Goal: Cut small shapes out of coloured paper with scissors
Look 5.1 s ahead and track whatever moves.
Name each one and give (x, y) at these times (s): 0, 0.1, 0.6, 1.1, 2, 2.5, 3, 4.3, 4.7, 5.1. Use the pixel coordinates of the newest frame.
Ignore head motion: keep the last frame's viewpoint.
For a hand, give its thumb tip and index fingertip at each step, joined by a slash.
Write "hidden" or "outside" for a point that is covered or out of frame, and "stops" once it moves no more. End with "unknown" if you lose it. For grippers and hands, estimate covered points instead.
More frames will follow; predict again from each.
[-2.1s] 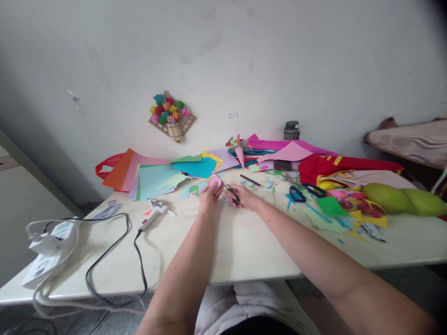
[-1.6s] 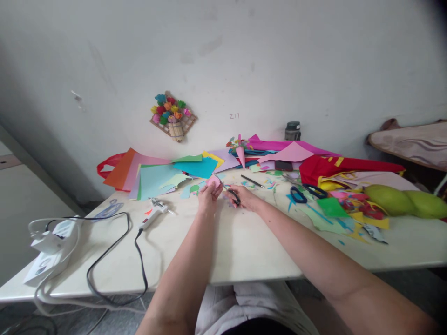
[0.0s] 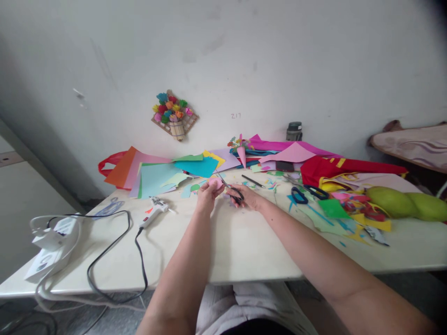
right hand: (226, 189)/(228, 196) (227, 189)/(228, 195) (226, 190)/(230, 195) (226, 191)/(230, 195) (224, 192)/(229, 197) (224, 192)/(229, 196) (223, 194)/(231, 197) (228, 194)/(234, 195) (231, 195)/(236, 196) (232, 196)/(238, 198)

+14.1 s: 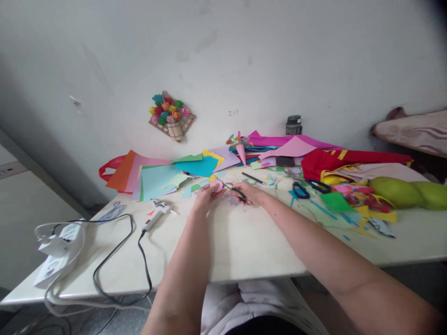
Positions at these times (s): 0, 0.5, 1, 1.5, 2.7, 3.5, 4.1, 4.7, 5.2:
black-handled scissors: (233, 189) (233, 189) (233, 190) (232, 190) (239, 179) (237, 181) (241, 177) (229, 187) (230, 187)
small pink paper cutout: (217, 187) (216, 187) (216, 187) (211, 187) (226, 186) (227, 187) (231, 189) stops
left hand: (219, 185)/(220, 184) (221, 186)/(222, 184) (219, 185)/(221, 184) (215, 184)/(216, 184) (229, 186)/(223, 193) (227, 185)/(224, 192) (197, 195)/(194, 198) (201, 195)/(199, 194) unknown
right hand: (227, 193)/(234, 196) (226, 193)/(233, 196) (227, 193)/(233, 196) (227, 192)/(232, 197) (232, 186)/(235, 179) (232, 186)/(233, 179) (236, 183)/(237, 179) (225, 194)/(228, 191) (227, 192)/(230, 189)

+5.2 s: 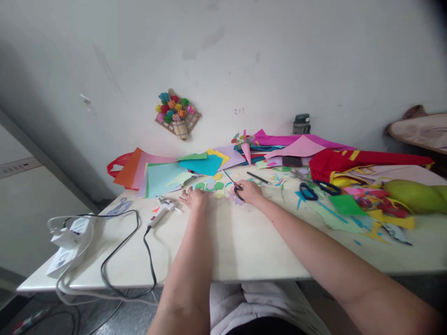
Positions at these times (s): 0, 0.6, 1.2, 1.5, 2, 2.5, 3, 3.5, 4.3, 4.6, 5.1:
black-handled scissors: (235, 186) (235, 185) (235, 185) (236, 185) (236, 184) (243, 177) (243, 175) (249, 176) (246, 176) (242, 180) (238, 181)
small pink paper piece: hidden hidden (207, 187) (203, 183) (199, 178) (229, 183) (227, 193) (215, 197) (211, 192) (215, 187) (230, 190)
right hand: (232, 191)/(234, 188) (232, 190)/(234, 186) (233, 190)/(235, 187) (233, 189)/(235, 187) (233, 189)/(235, 186) (235, 183)/(239, 175) (240, 184)/(239, 175) (244, 180)/(246, 174) (242, 183)/(243, 177) (237, 185)/(238, 179) (234, 188)/(236, 178)

